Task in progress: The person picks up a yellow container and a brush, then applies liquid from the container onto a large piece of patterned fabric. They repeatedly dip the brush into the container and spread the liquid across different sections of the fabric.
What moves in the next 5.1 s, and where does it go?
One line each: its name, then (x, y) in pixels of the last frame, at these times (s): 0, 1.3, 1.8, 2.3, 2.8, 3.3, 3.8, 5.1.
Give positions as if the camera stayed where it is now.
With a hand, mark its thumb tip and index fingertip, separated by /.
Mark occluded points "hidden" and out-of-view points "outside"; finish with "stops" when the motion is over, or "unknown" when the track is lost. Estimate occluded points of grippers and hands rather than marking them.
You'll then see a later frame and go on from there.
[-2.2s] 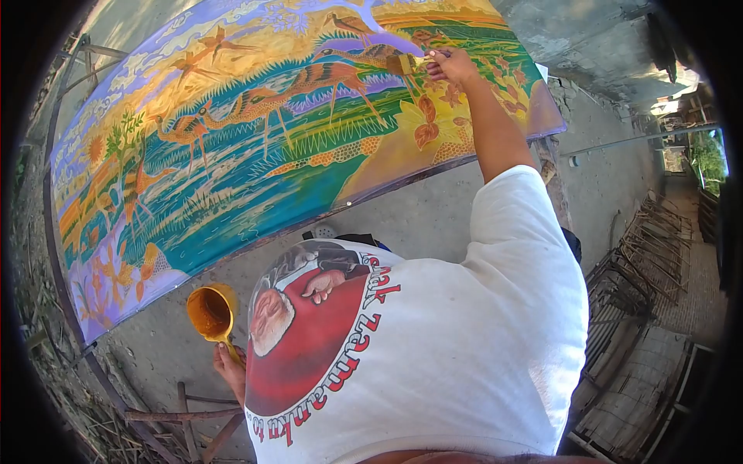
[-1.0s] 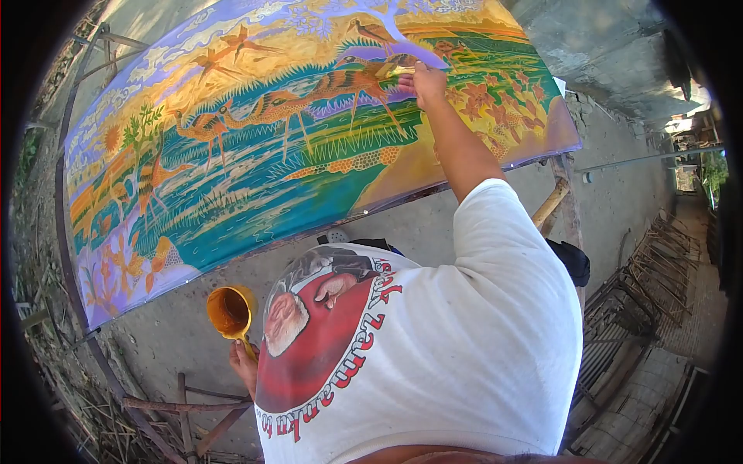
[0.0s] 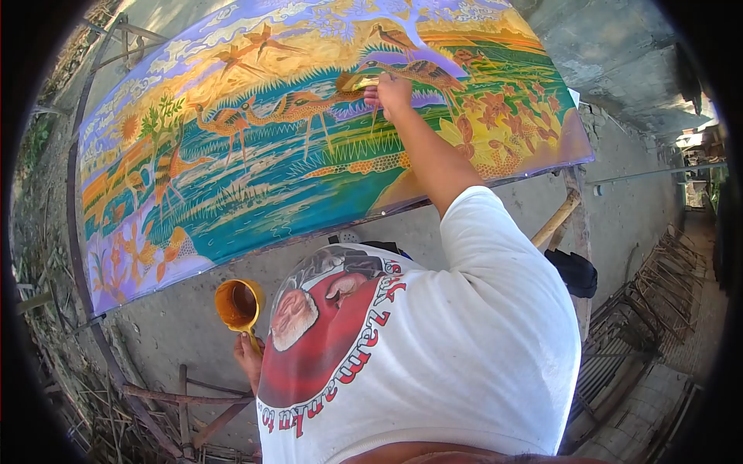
yellow plastic dipper with handle: (239, 305) (243, 312) (243, 319) (212, 290) (201, 267) (200, 243) (169, 260) (169, 328)
wide paintbrush with yellow handle: (360, 82) (361, 84) (355, 86) (262, 95) (205, 265) (221, 192) (335, 86) (283, 108)
left hand: (240, 329)/(249, 330) (246, 336)/(255, 337) (242, 350)/(253, 350) (204, 335)/(219, 328) (196, 297)/(206, 296) (192, 273)/(202, 278) (166, 300)/(177, 297) (176, 354)/(186, 347)
right hand: (381, 70)/(375, 76) (375, 70)/(371, 76) (375, 68)/(372, 73) (292, 74)/(285, 81) (212, 278)/(212, 263) (271, 173)/(255, 181) (358, 76)/(353, 81) (298, 91)/(299, 97)

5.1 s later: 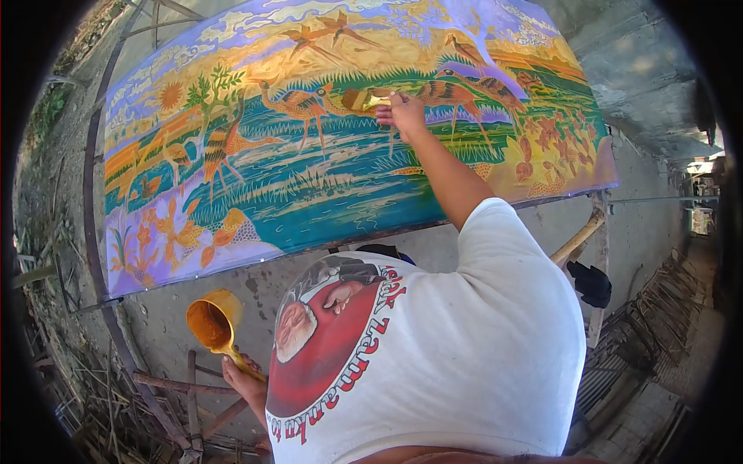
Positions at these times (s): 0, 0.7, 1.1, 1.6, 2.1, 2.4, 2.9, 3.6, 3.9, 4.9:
yellow plastic dipper with handle: (215, 321) (241, 321) (240, 322) (232, 299) (247, 262) (256, 240) (290, 211) (271, 211) (258, 217) (244, 232)
wide paintbrush with yellow handle: (370, 101) (294, 97) (385, 98) (399, 93) (370, 119) (350, 126) (349, 177) (406, 171) (396, 131) (422, 141)
left hand: (223, 351)/(234, 342) (247, 352)/(258, 345) (248, 353)/(258, 347) (231, 343)/(243, 335) (239, 309)/(249, 301) (246, 284)/(259, 279) (273, 249)/(276, 247) (256, 249)/(260, 250) (242, 255)/(248, 258) (229, 271)/(238, 271)
right hand: (390, 88)/(387, 93) (312, 82)/(308, 89) (397, 83)/(393, 90) (419, 83)/(412, 86) (393, 101)/(389, 105) (374, 110)/(368, 114) (378, 154)/(367, 160) (438, 169)/(426, 168) (422, 130)/(414, 130) (448, 143)/(439, 141)

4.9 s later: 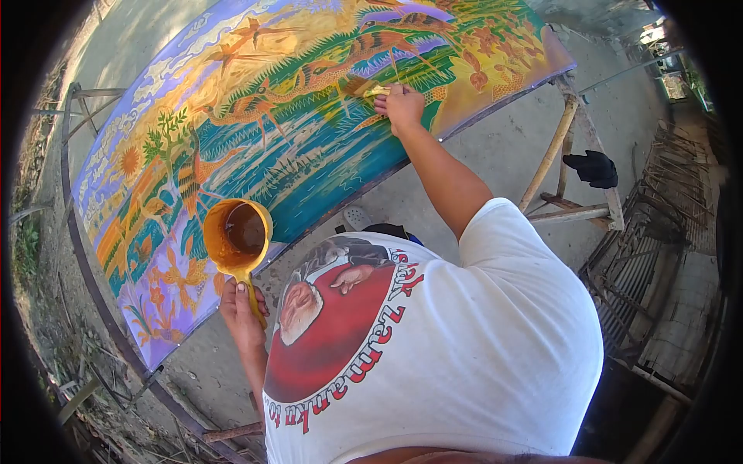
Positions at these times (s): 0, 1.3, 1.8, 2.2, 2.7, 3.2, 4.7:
yellow plastic dipper with handle: (238, 237) (238, 258) (272, 233) (270, 229) (238, 243) (242, 236) (242, 265)
wide paintbrush with yellow handle: (369, 89) (384, 116) (294, 235) (344, 176) (405, 105) (430, 74) (429, 130)
left hand: (238, 278)/(248, 276) (239, 300)/(250, 295) (265, 273)/(270, 270) (264, 271)/(268, 268) (237, 284)/(247, 285) (239, 277)/(249, 277) (239, 306)/(249, 306)
right hand: (394, 80)/(385, 83) (408, 102)/(398, 109) (293, 226)/(290, 218) (387, 153)/(367, 162) (430, 90)/(422, 97) (454, 64)/(447, 70) (457, 106)/(449, 118)

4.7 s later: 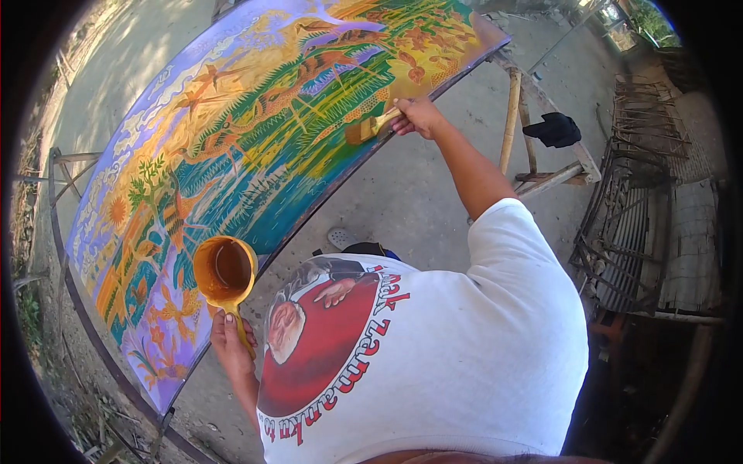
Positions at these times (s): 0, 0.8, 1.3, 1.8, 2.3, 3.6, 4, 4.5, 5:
yellow plastic dipper with handle: (225, 271) (236, 307) (251, 287) (229, 314) (225, 351) (254, 361) (252, 358) (254, 362) (245, 381)
wide paintbrush with yellow handle: (375, 125) (272, 212) (262, 279) (358, 135) (309, 165) (258, 224) (270, 221) (247, 242) (251, 241)
left hand: (226, 310)/(236, 312) (238, 344)/(244, 343) (254, 324)/(256, 320) (236, 352)/(242, 347) (238, 385)/(245, 378) (268, 389)/(275, 383) (265, 386)/(273, 382) (267, 387)/(274, 383) (260, 404)/(265, 399)
right hand: (394, 97)/(390, 111) (291, 169)/(287, 185) (269, 246)/(268, 254) (377, 111)/(370, 121) (319, 131)/(318, 143) (259, 188)/(261, 197) (270, 185)/(274, 197) (245, 210)/(248, 220) (244, 207)/(249, 218)

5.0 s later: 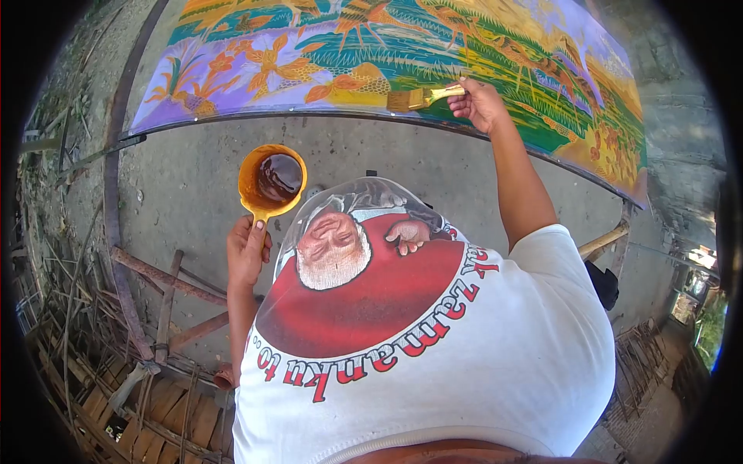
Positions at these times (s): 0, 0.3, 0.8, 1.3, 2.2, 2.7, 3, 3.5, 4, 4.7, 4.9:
yellow plastic dipper with handle: (272, 182) (261, 173) (257, 171) (257, 170) (237, 159) (230, 152) (226, 148) (221, 143) (231, 123) (320, 80) (328, 74)
wide paintbrush with yellow handle: (426, 97) (358, 95) (551, 151) (307, 103) (455, 86) (357, 68) (488, 78) (443, 56) (451, 64) (349, 78) (340, 78)
left hand: (260, 218)/(266, 219) (244, 206)/(249, 211) (236, 197)/(240, 208) (235, 200)/(237, 208) (216, 194)/(222, 195) unknown
right hand: (460, 75)/(447, 85) (395, 69)/(387, 79) (579, 162)/(567, 160) (330, 77)/(326, 92) (485, 89)/(476, 90) (384, 59)/(376, 64) (505, 78)/(498, 80) (469, 55)/(460, 58) (474, 62)/(466, 64) (358, 60)/(359, 57) (360, 65)/(353, 73)

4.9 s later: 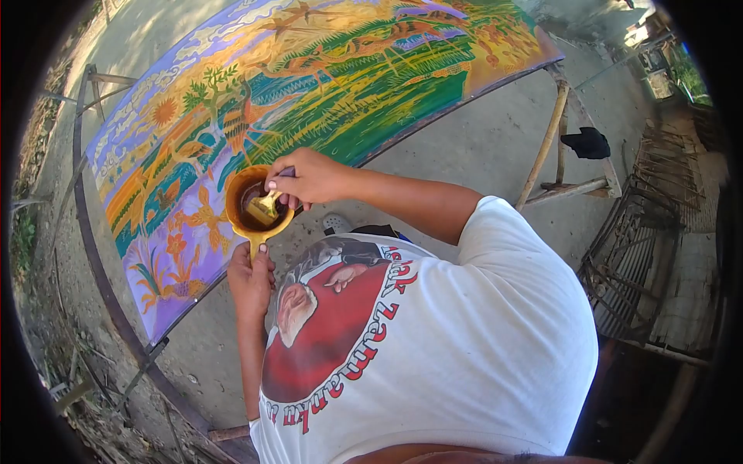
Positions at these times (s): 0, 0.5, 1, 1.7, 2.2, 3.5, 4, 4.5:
yellow plastic dipper with handle: (258, 203) (222, 239) (206, 265) (207, 264) (206, 267) (208, 270) (208, 274) hidden
wide paintbrush with yellow handle: (268, 202) (326, 101) (346, 73) (321, 81) (279, 88) (267, 80) (295, 70) (274, 73)
left hand: (263, 243)/(264, 243) (228, 276)/(236, 277) (216, 302)/(226, 300) (216, 301)/(226, 298) (217, 303)/(227, 300) (221, 305)/(232, 302) (221, 310)/(231, 306) unknown
right hand: (272, 182)/(273, 190) (344, 85)/(339, 90) (365, 60)/(361, 65) (335, 70)/(330, 75) (293, 76)/(288, 82) (281, 67)/(276, 72) (309, 60)/(303, 65) (286, 59)/(282, 66)

